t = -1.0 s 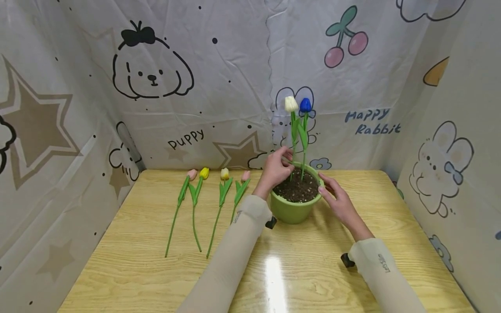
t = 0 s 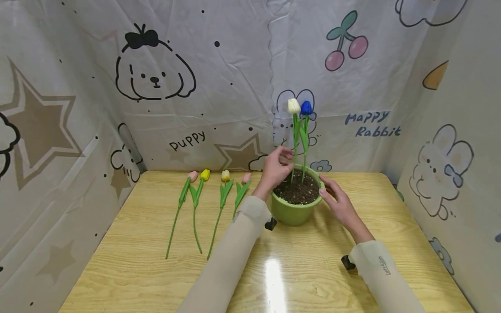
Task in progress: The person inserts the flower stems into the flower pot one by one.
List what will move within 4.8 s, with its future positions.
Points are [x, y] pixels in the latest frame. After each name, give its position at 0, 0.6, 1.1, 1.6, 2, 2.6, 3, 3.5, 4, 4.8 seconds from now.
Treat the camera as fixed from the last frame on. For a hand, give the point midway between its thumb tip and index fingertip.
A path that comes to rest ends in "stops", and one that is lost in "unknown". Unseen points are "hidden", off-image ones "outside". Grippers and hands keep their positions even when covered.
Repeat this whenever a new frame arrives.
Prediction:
left hand: [291, 159] [268, 159] [229, 175] [190, 194] [173, 204] [176, 209] [183, 215] [180, 215] [180, 216] [183, 208]

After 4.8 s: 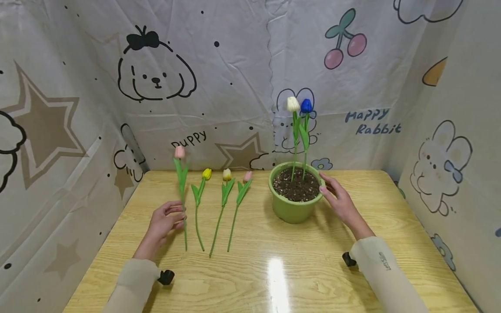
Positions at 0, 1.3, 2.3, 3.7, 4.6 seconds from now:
pink tulip: [183, 195] [206, 172] [238, 152] [273, 129] [281, 137]
left hand: [185, 206] [209, 189] [241, 172] [276, 148] [280, 152]

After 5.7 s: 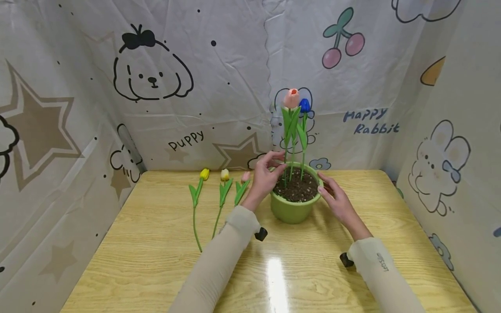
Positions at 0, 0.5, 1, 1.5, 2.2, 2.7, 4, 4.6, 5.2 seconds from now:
left hand: [284, 159] [285, 162] [286, 167] [286, 169] [285, 171] [285, 171] [280, 164] [246, 172] [189, 201]

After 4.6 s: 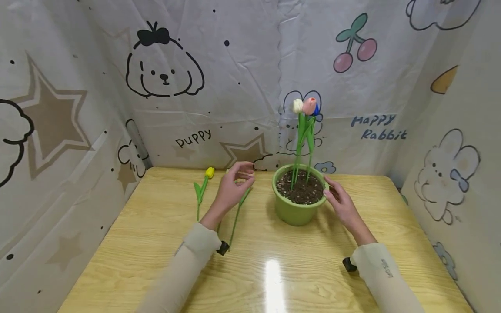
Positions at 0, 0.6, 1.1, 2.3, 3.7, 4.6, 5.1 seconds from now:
yellow tulip: [199, 204] [199, 204] [199, 204] [201, 205] [197, 202] [207, 185] [217, 181]
left hand: [254, 172] [195, 198] [191, 204] [201, 208] [198, 208] [207, 195] [217, 191]

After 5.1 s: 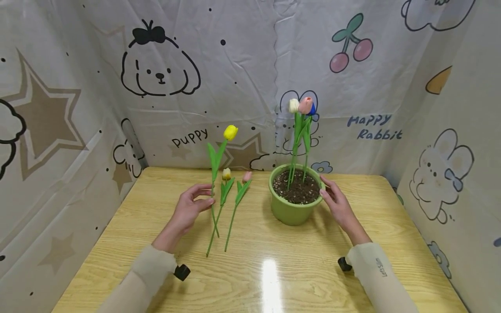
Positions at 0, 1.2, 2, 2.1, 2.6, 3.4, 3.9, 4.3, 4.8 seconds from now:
yellow tulip: [213, 181] [237, 166] [265, 147] [268, 145] [278, 140] [289, 144] [294, 150] stops
left hand: [213, 191] [237, 181] [265, 163] [268, 161] [278, 155] [286, 156] [289, 160] stops

